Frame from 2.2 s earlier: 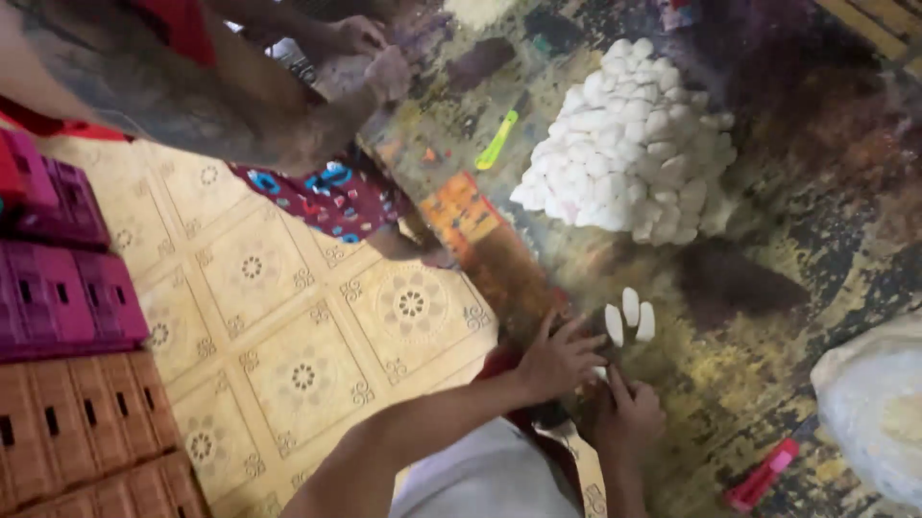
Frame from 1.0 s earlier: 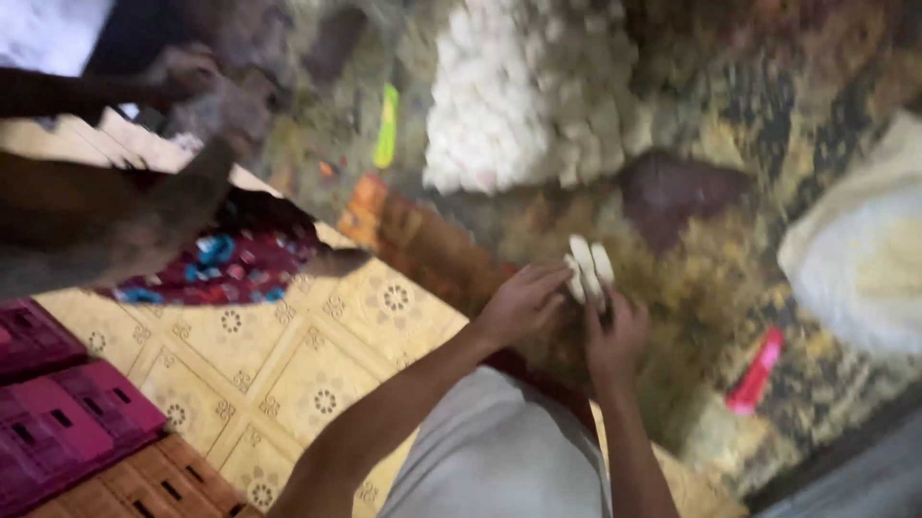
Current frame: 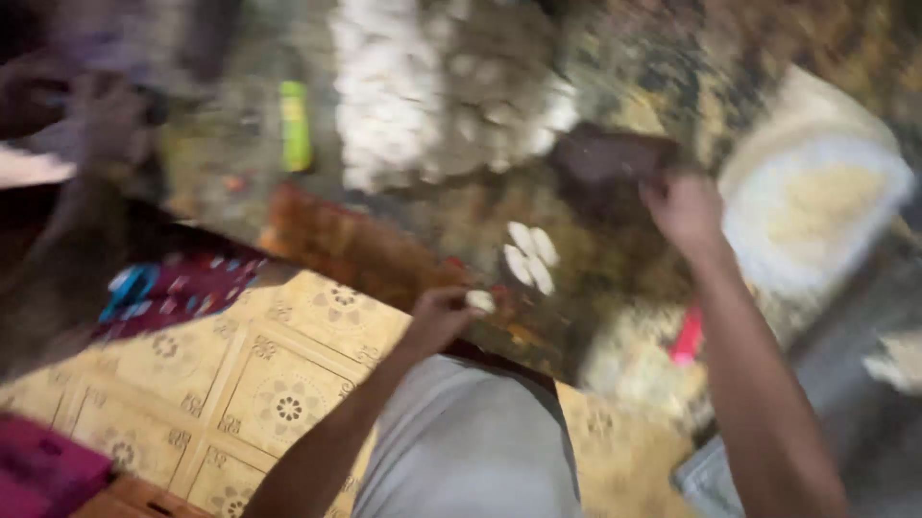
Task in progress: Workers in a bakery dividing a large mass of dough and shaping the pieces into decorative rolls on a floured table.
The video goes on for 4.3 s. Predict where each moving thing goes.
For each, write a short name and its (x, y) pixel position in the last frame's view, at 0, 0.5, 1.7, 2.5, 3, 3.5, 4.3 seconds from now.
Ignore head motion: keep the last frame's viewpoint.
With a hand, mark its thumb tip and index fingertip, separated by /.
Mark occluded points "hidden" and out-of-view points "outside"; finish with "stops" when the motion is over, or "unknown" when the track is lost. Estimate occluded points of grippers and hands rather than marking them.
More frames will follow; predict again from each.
small white dough piece: (480, 301) (513, 303) (508, 311) (514, 328) (514, 323) (512, 331) (508, 285)
left hand: (486, 314)/(481, 296) (516, 319)/(518, 332) (502, 340)/(507, 318) (509, 349)/(511, 335) (512, 348)/(515, 326) (512, 347)/(512, 327) (377, 206)/(359, 180)
right hand: (637, 191)/(647, 183) (525, 335)/(531, 316) (519, 330)/(513, 311) (527, 347)/(528, 330) (529, 339)/(523, 325) (522, 346)/(520, 335) (556, 287)/(556, 282)

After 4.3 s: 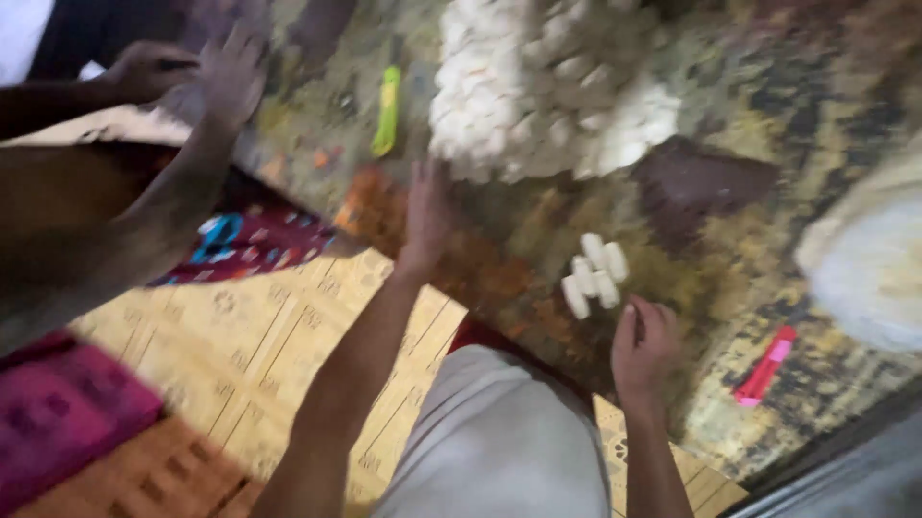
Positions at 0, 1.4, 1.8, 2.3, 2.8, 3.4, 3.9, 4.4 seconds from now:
left hand: (458, 200)/(446, 172) (588, 360)/(582, 357) (575, 350)/(580, 343) (564, 364)/(570, 350) (566, 364)/(575, 345) (573, 360)/(581, 338) (574, 374)/(580, 354) (564, 371)/(572, 341)
right hand: (630, 308)/(630, 303) (587, 380)/(588, 366) (592, 351)/(587, 330) (580, 356)/(579, 332) (589, 359)/(597, 361) (602, 358)/(592, 335) (596, 371)/(595, 351) (575, 369)/(578, 363)

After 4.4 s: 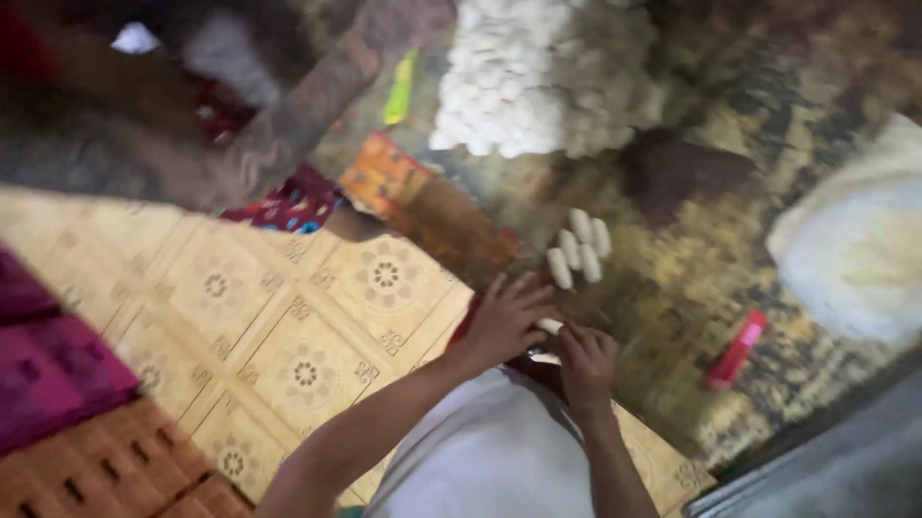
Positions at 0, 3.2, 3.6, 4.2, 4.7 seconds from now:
red utility knife: (736, 350) hidden (599, 323) (587, 324) (590, 306)
cluster of dough rolls: (585, 239) (582, 264) (591, 251) stops
left hand: (546, 339)/(556, 311) (578, 273)/(596, 238) (584, 261)/(605, 233) (596, 267)/(612, 240) (591, 269)/(613, 238)

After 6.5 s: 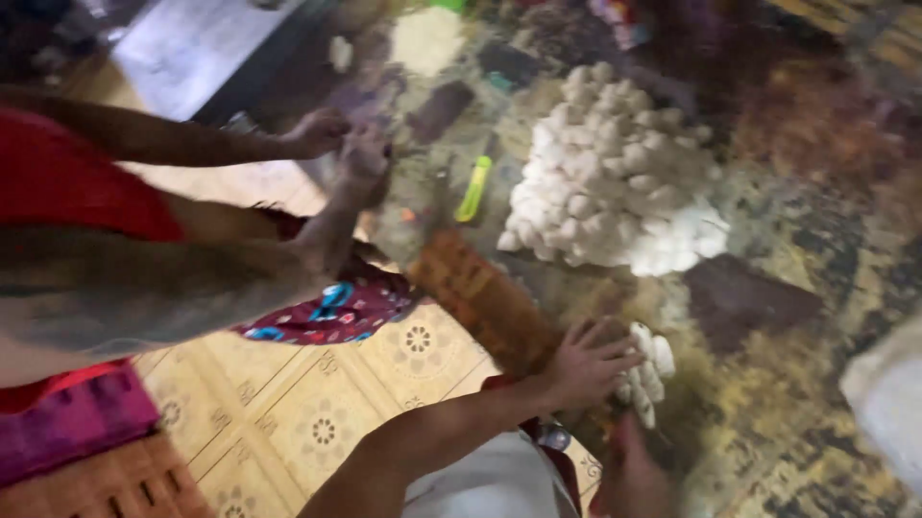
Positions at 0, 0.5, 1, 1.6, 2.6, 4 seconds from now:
red utility knife: (614, 453) (618, 415) (614, 403) (735, 484) (756, 515) (756, 515)
cluster of dough rolls: (645, 368) (653, 368) (650, 364) (645, 387) (651, 369) outside
left hand: (619, 385)/(643, 362) (617, 376)/(637, 356) (618, 362)/(636, 338) (622, 405)/(647, 345) (675, 350)/(682, 347) outside
right hand: (612, 448)/(626, 410) (606, 419)/(632, 379) (603, 396)/(625, 363) (733, 483)/(720, 486) (637, 389)/(664, 363) outside

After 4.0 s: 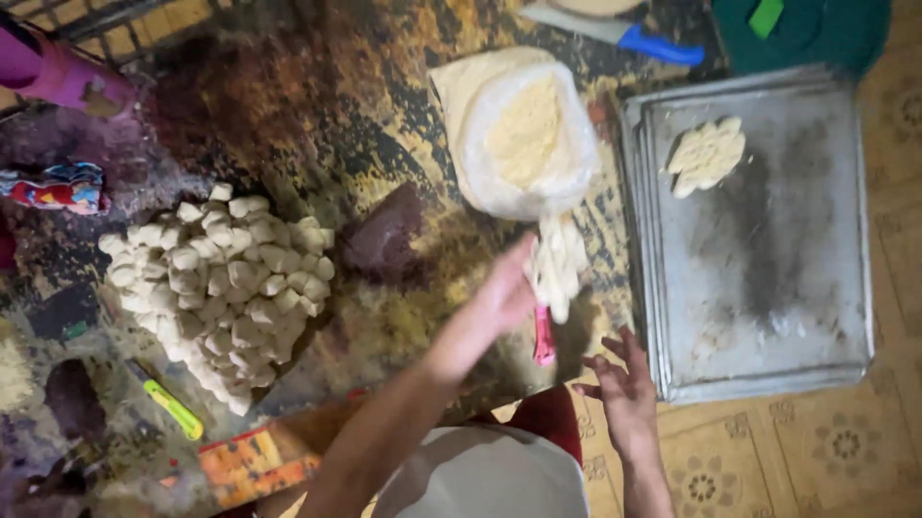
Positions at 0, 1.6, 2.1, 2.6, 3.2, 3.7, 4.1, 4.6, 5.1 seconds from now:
cluster of dough rolls: (556, 263) (512, 106) (704, 154) (799, 141) stops
left hand: (544, 235)/(574, 239) (508, 102)/(506, 95) (749, 106)/(721, 102) (815, 135)/(809, 101) (498, 176)/(501, 177) (439, 225)/(413, 209) (333, 212)/(336, 212) (369, 337)/(365, 321) (355, 334)/(357, 315)

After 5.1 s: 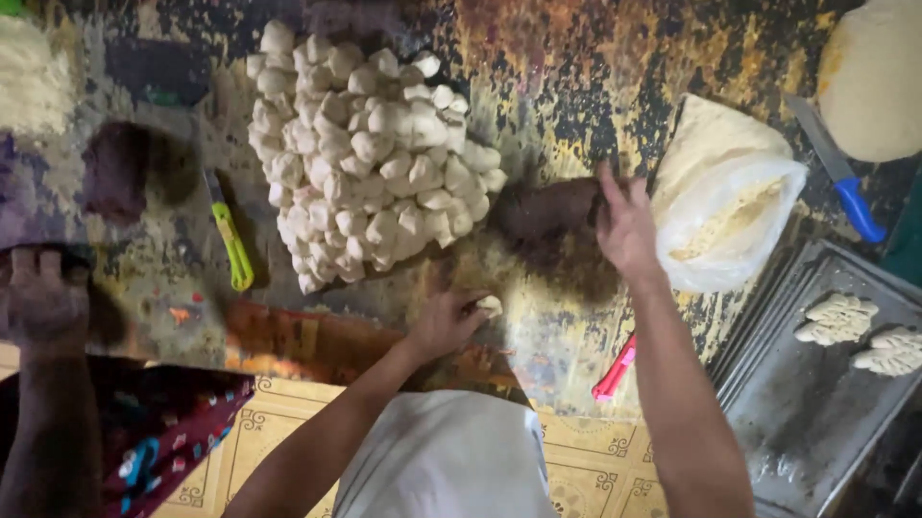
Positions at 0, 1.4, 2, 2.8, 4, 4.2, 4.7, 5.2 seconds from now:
small white dough piece: (488, 305) (522, 313) (524, 316) (528, 311) (522, 327) (484, 279) (479, 272) (479, 272)
left hand: (487, 313)/(490, 293) (519, 340)/(517, 342) (515, 356)/(523, 324) (523, 347)/(522, 327) (466, 320)/(469, 306) (433, 225)/(433, 204) (429, 313)/(426, 303) (496, 371)/(492, 363)
right hand: (602, 206)/(600, 172) (521, 372)/(519, 340) (524, 350)/(536, 344) (534, 343)/(540, 332) (532, 359)/(532, 342) (494, 313)/(500, 302) (544, 200)/(548, 173) (553, 289)/(558, 281)

